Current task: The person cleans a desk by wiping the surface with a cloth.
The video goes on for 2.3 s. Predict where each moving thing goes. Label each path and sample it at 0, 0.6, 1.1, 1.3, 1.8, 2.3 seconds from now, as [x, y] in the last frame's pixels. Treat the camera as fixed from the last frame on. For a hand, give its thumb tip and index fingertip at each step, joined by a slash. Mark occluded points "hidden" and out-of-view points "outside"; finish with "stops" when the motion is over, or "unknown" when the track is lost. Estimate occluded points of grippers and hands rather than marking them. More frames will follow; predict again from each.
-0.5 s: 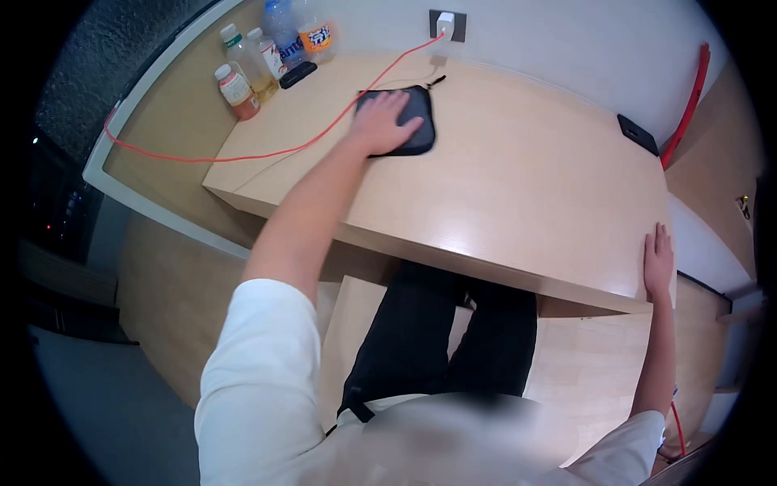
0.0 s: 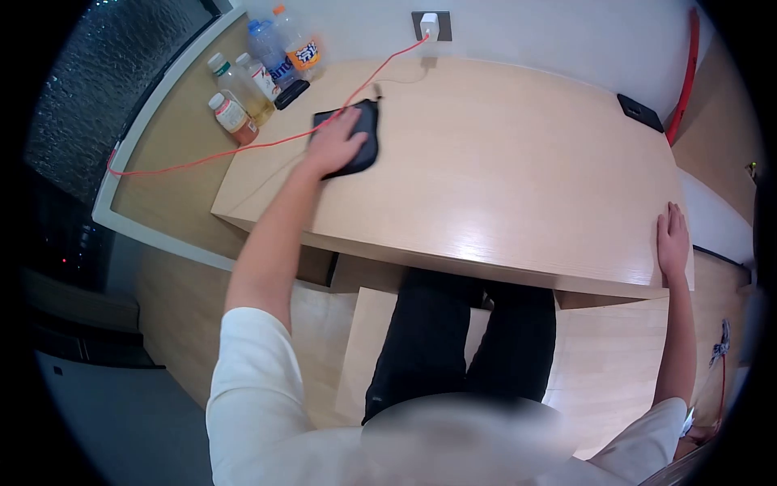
black zippered pouch: [346, 139] [537, 215] [335, 127] [349, 126] [506, 202] [362, 164]
left hand: [363, 136]/[354, 110] [549, 233]/[563, 190] [346, 122]/[340, 102] [360, 123]/[353, 101] [516, 225]/[534, 182] [381, 167]/[375, 135]

